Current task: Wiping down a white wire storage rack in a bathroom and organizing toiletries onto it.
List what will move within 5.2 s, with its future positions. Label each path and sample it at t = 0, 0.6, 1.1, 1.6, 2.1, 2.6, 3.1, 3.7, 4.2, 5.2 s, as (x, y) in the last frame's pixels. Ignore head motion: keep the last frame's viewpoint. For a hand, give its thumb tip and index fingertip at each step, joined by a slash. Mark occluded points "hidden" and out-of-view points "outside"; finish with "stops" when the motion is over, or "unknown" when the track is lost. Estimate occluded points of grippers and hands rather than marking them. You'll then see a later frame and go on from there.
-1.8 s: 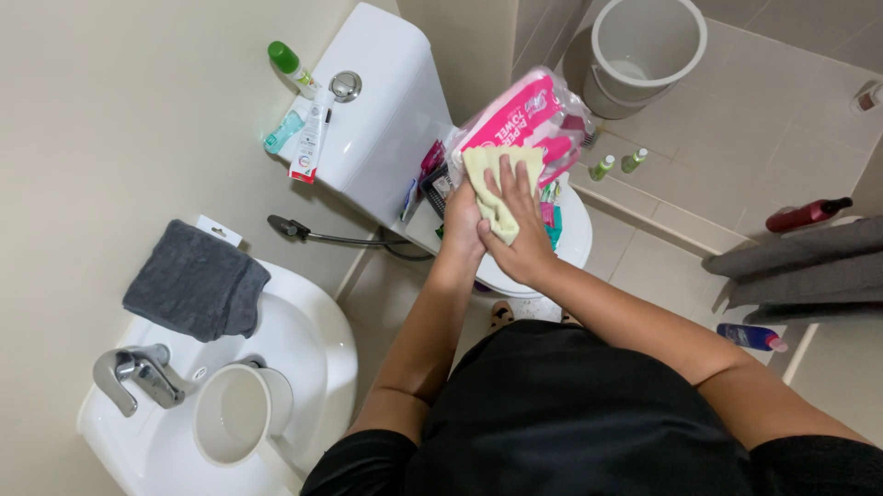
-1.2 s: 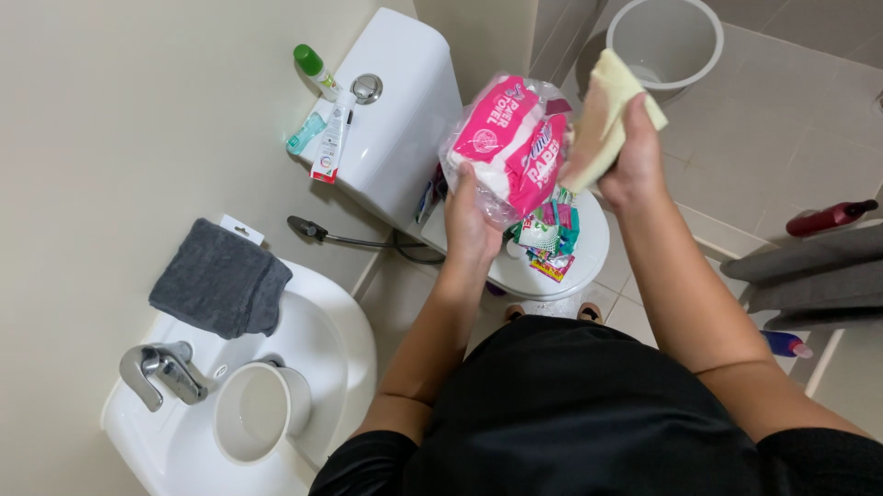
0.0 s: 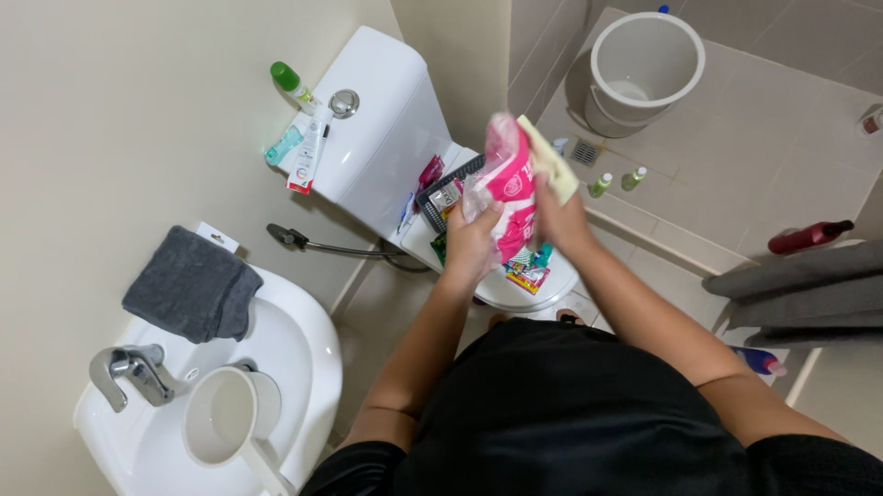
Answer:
pink paper towel pack: (505, 187) (553, 169) (596, 193) (565, 177) (574, 133) (590, 198) (580, 174) (578, 164) (554, 165) (451, 263)
pale yellow cleaning cloth: (548, 158) (608, 212) (668, 138) (713, 109) (535, 168) (586, 90) (652, 161) (581, 188) (565, 166) (476, 207)
left hand: (504, 202)/(493, 186) (483, 202)/(503, 181) (578, 230)/(581, 191) (558, 200)/(546, 180) (562, 207)/(558, 179) (566, 231)/(574, 208) (565, 199)/(548, 178) (523, 179)/(529, 171) (528, 203)/(517, 173) (448, 317)/(427, 273)
right hand: (536, 174)/(535, 161) (645, 155)/(592, 150) (628, 146)/(633, 137) (726, 128)/(695, 121) (529, 209)/(516, 166) (602, 92)/(608, 83) (659, 127)/(603, 123) (564, 221)/(555, 206) (559, 210)/(540, 171) (471, 194)/(464, 193)

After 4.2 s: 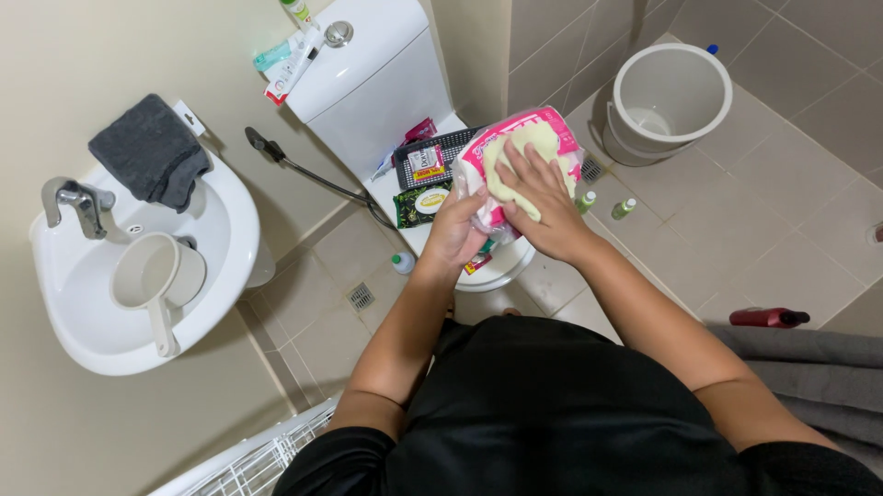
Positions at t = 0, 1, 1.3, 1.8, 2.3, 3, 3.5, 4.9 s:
pink paper towel pack: (519, 163) (401, 237) (352, 261) (292, 364) (275, 357) (349, 365) (324, 424) outside
pale yellow cleaning cloth: (519, 163) (435, 187) (426, 221) (311, 283) (265, 286) (318, 304) (304, 352) (315, 433)
left hand: (486, 194)/(483, 164) (386, 288)/(376, 242) (321, 328)/(311, 290) (244, 423)/(279, 383) (298, 393)/(280, 367) (358, 402)/(337, 381) (336, 472)/(314, 463) outside
right hand: (504, 204)/(496, 162) (431, 172)/(428, 172) (450, 183)/(402, 185) (310, 318)/(298, 274) (276, 317)/(283, 290) (322, 313)/(304, 313) (303, 374)/(285, 363) (280, 460)/(301, 440)

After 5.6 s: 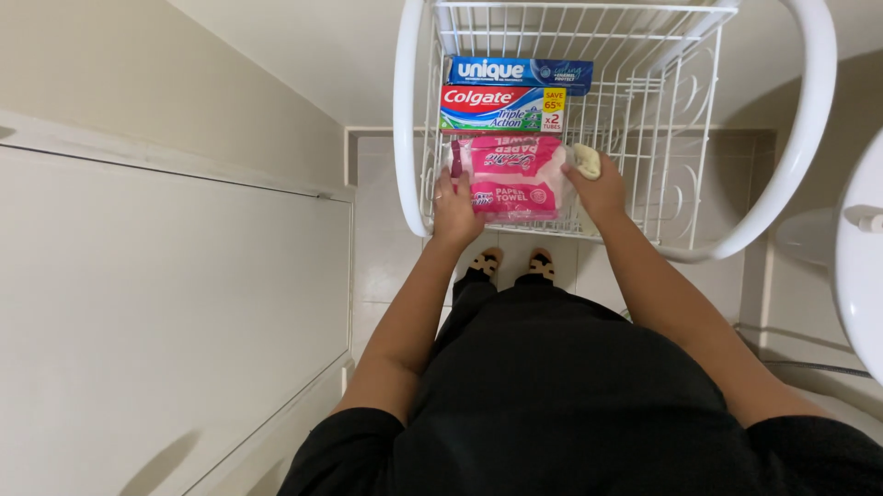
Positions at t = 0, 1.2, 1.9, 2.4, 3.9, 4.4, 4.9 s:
pink paper towel pack: (510, 176) (514, 178) (516, 181) (517, 176) (517, 174) (520, 176) (531, 175)
pale yellow cleaning cloth: (586, 161) (584, 181) (599, 173) (580, 138) (615, 172) (610, 211) (637, 229)
left hand: (485, 212)/(469, 170) (486, 177)/(472, 170) (461, 188)/(453, 162) (462, 149)/(456, 145) (551, 172)/(546, 177) (549, 153)/(541, 164) (556, 145)/(545, 152)
right hand: (560, 167)/(587, 156) (560, 201)/(585, 181) (578, 194)/(599, 173) (578, 160)/(587, 127) (593, 166)/(615, 158) (648, 166)/(603, 188) (574, 211)/(581, 213)

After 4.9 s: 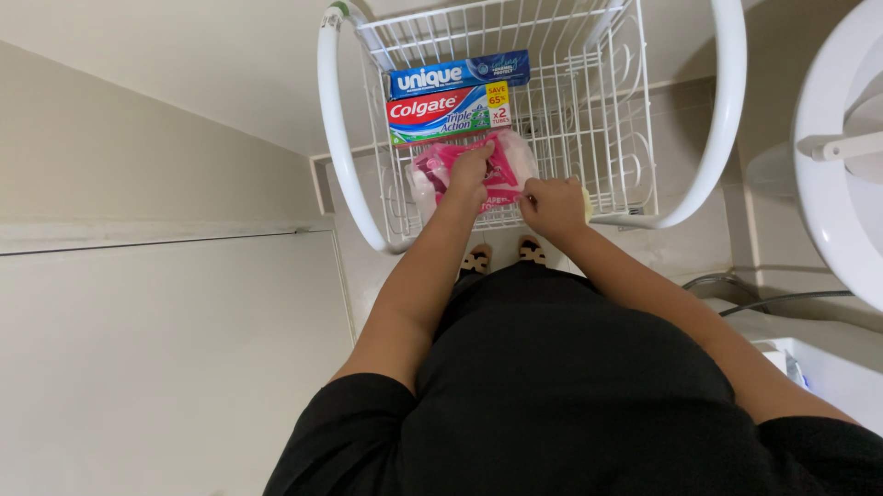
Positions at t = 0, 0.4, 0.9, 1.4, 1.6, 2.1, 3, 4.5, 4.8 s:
pink paper towel pack: (475, 174) (477, 175) (478, 175) (486, 177) (488, 175) (491, 168) (497, 164) (476, 171) (458, 164)
pale yellow cleaning cloth: (585, 204) (546, 216) (538, 211) (550, 197) (533, 225) (475, 249) (476, 250) (542, 182) (519, 189)
left hand: (493, 140)/(485, 149) (506, 143)/(504, 154) (503, 168)/(497, 171) (419, 175)/(418, 169) (427, 172)/(428, 165) (425, 169)/(422, 163) (438, 181)/(441, 171) (433, 185)/(427, 197) (401, 165)/(396, 171)
right hand: (522, 200)/(530, 200) (540, 187)/(556, 185) (539, 190)/(543, 189) (547, 171)/(559, 173) (509, 204)/(516, 200) (452, 213)/(457, 219) (449, 220)/(458, 220) (522, 154)/(535, 161) (508, 162)/(513, 165)

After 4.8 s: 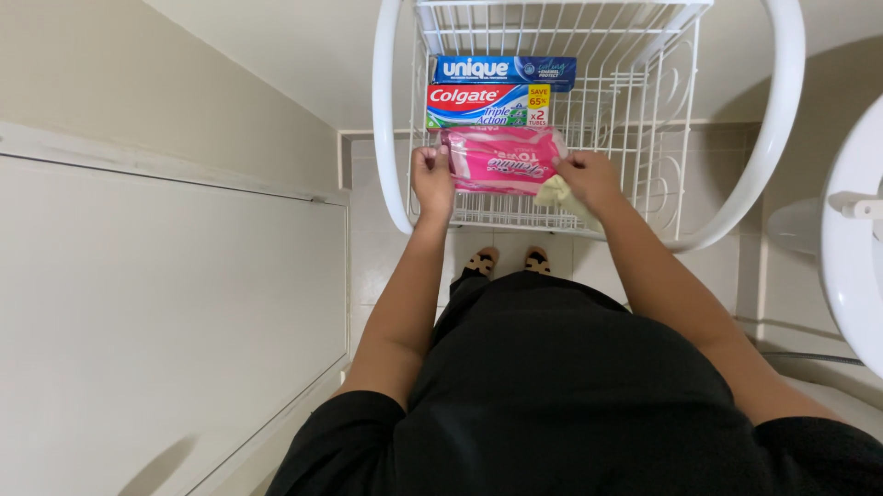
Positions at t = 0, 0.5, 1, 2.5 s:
pale yellow cleaning cloth: (560, 196) (576, 205) (555, 207) (567, 222)
left hand: (446, 150)/(440, 156) (459, 181)/(425, 175) (454, 184)/(442, 187) (456, 199)/(444, 182)
right hand: (555, 166)/(558, 171) (582, 140)/(570, 161) (570, 143)/(544, 163) (589, 168)/(556, 192)

